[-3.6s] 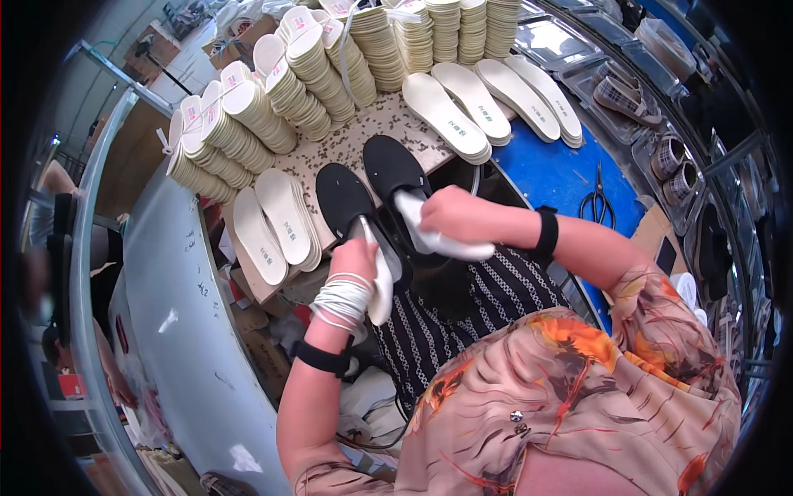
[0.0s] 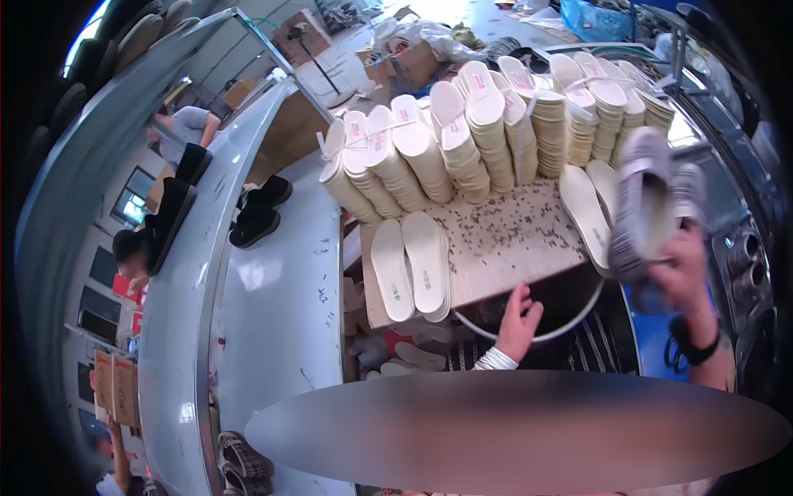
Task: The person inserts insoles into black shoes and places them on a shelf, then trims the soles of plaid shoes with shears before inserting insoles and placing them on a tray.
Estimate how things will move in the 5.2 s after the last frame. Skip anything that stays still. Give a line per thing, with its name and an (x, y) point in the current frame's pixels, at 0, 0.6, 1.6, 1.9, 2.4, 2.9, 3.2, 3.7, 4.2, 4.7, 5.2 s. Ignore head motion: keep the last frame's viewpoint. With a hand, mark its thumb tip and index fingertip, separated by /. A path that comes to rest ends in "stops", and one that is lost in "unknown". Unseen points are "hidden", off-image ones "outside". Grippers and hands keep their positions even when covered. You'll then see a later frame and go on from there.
pair of plaid shoes: (657, 205) (517, 292) (459, 351) (468, 349) (477, 329) (456, 325) (443, 322) (462, 318) (498, 298) (508, 290) (515, 284)
black-handled shears: (675, 347) (680, 321) (573, 319) (567, 317) (572, 333) (566, 333) (547, 340) (538, 343) (586, 330) (685, 319) hidden
left hand: (532, 310)/(518, 290) (524, 303)/(497, 303) (440, 364)/(442, 346) (444, 360)/(450, 344) (453, 337)/(460, 326) unknown
right hand: (636, 317)/(646, 310) (674, 321)/(686, 316) (565, 351)/(565, 302) (564, 341)/(559, 309) (569, 361)/(571, 332) (564, 362)/(569, 329) (548, 365)/(550, 329) (543, 366)/(546, 337) (583, 354)/(582, 338) (684, 317)/(695, 312) (495, 205)/(487, 190)

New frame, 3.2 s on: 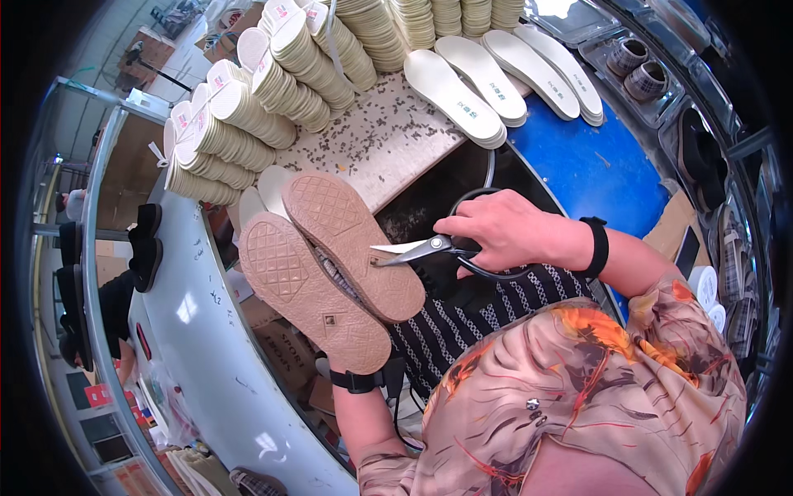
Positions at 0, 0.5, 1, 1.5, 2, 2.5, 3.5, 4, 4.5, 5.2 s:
pair of plaid shoes: (332, 267) (351, 255) (387, 217) (393, 205) (400, 196) (400, 196) (400, 196) (400, 196) (400, 196) (380, 208)
black-handled shears: (444, 244) (434, 253) (493, 217) (618, 178) hidden hidden hidden (623, 176) stops
white insole with pink label: (183, 130) (183, 130) (183, 130) (183, 130) (183, 130) (184, 130) (140, 215) (369, 336) (385, 238) hidden
white insole with pink label: (226, 89) (226, 89) (226, 89) (226, 89) (226, 89) (226, 87) (352, 219) (499, 244) (437, 222) hidden
left hand: (364, 280)/(384, 274) (352, 271)/(377, 263) (378, 221)/(369, 218) (455, 278)/(426, 238) (227, 148)/(217, 145) (205, 160)/(191, 150) (100, 251)/(105, 233) (367, 309)/(378, 297) (403, 286)/(394, 278) (400, 213)/(396, 211)
right hand: (465, 272)/(450, 231) (459, 275)/(449, 241) (503, 246)/(497, 228) (616, 177)/(627, 170) (326, 117)/(319, 106) (253, 99)/(251, 97) (410, 242)/(380, 215) (460, 239)/(450, 228) (447, 268)/(442, 257) (442, 251)/(433, 251)

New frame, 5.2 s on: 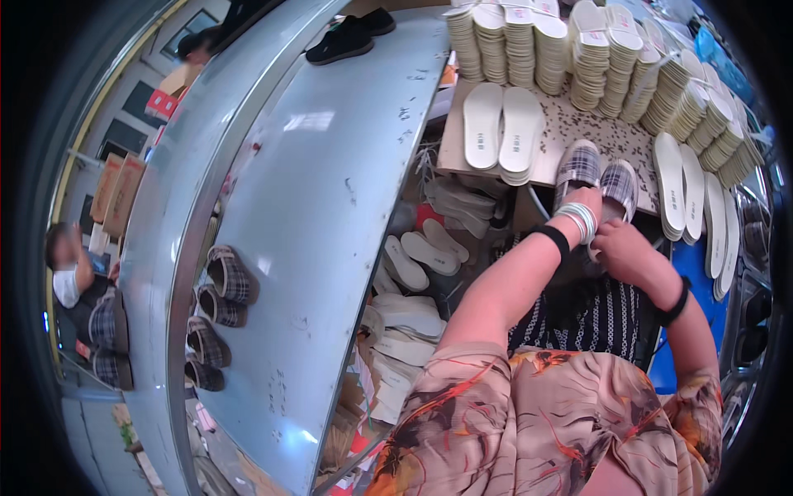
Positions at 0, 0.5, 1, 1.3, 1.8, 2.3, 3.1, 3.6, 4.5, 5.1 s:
pair of plaid shoes: (596, 192) (293, 205) hidden hidden hidden hidden hidden (286, 215) stops
black-handled shears: (705, 344) (705, 344) (705, 344) (705, 344) (705, 344) (705, 344) (698, 345) (704, 277) (649, 259) (630, 249)
pair of plaid shoes with white trim: (764, 258) (764, 258) (764, 258) (756, 212) (776, 220) (633, 188) (603, 206) (581, 209) (559, 215) (520, 198)
left hand: (597, 210)/(592, 207) (291, 182)/(288, 167) (327, 146)/(325, 133) (561, 224)/(563, 214) (585, 258)/(585, 253) (599, 187)/(581, 170) (600, 219)/(585, 219) (557, 217)/(566, 206) (535, 220)/(541, 207) (497, 213)/(516, 220)
right hand: (610, 257)/(604, 251) (585, 274)/(575, 256) (708, 247)/(707, 240) (762, 218)/(769, 225) unknown

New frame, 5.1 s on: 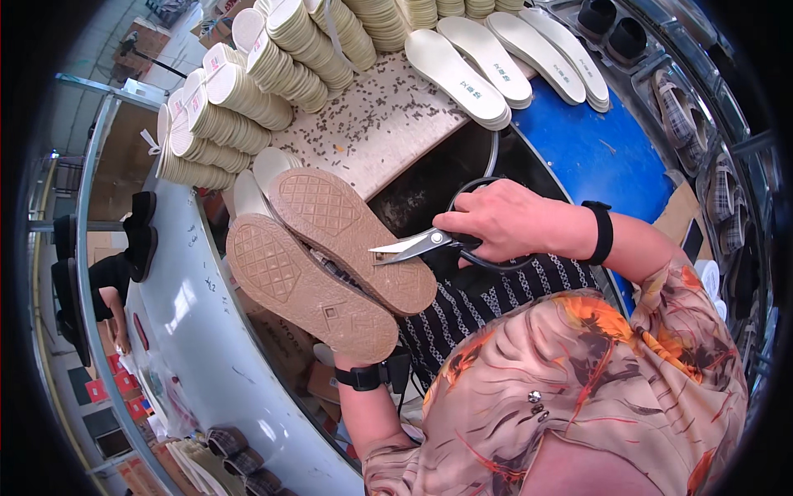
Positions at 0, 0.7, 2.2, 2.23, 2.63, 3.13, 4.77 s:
black-handled shears: (440, 238) (459, 221) hidden hidden hidden hidden hidden
pair of plaid shoes with white trim: (332, 264) (358, 237) (403, 201) (403, 201) (403, 201) (403, 201) (384, 196)
white insole with pink label: (252, 37) (252, 37) (252, 39) (253, 39) (252, 37) (177, 116) hidden
left hand: (328, 298)/(350, 276) (358, 249)/(369, 230) (276, 68)/(269, 65) (275, 68)/(270, 65) (257, 59)/(259, 57) (149, 184)/(156, 181) (415, 191)/(406, 197)
right hand: (466, 253)/(452, 225) (482, 246)/(471, 212) (307, 25)/(298, 17) (308, 24)/(299, 17) outside outside (452, 230)/(452, 224)

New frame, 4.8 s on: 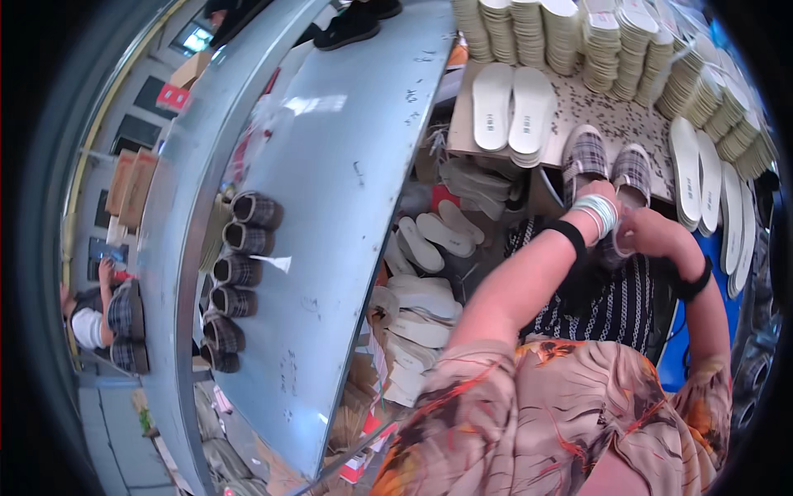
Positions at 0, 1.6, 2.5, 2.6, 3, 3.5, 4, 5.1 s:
black-handled shears: hidden (717, 336) (717, 336) (717, 336) (717, 336) (711, 344) (712, 264) (659, 247)
pair of plaid shoes with white trim: (607, 180) hidden hidden hidden (250, 226) stops
pair of black shoes with patterned soles: hidden (769, 179) (745, 176) (725, 180) (614, 199) (614, 198) (561, 213) (558, 204)
left hand: (618, 202)/(605, 200) (600, 242)/(600, 233) (632, 196)/(626, 186) (635, 185)/(630, 176) (578, 183)/(565, 174) (623, 212)/(604, 211) (544, 206)/(552, 195) (528, 201)/(535, 192)

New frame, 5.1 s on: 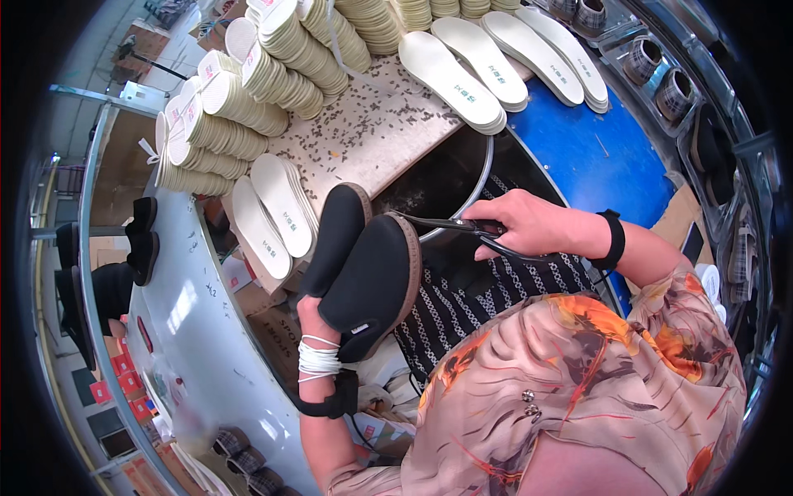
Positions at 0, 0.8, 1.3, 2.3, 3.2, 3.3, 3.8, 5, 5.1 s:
black-handled shears: (465, 226) (453, 230) (533, 184) (617, 175) (514, 124) (447, 120) outside hidden hidden
pair of black shoes with patterned soles: (362, 267) (311, 287) (320, 272) (380, 204) (89, 354) hidden hidden (83, 375) (83, 375)
left hand: (337, 298)/(336, 283) (332, 290)/(332, 281) (376, 274)/(372, 265) (436, 239)/(401, 244) (92, 357)/(84, 355) (84, 361)/(76, 358) (123, 189)/(123, 157) (400, 253)/(394, 236) (416, 220)/(411, 204)
right hand: (483, 264)/(466, 226) (477, 263)/(462, 226) (514, 195)/(515, 171) (619, 186)/(628, 165) (525, 112)/(486, 121) (446, 110)/(415, 131) (584, 3)/outside unknown

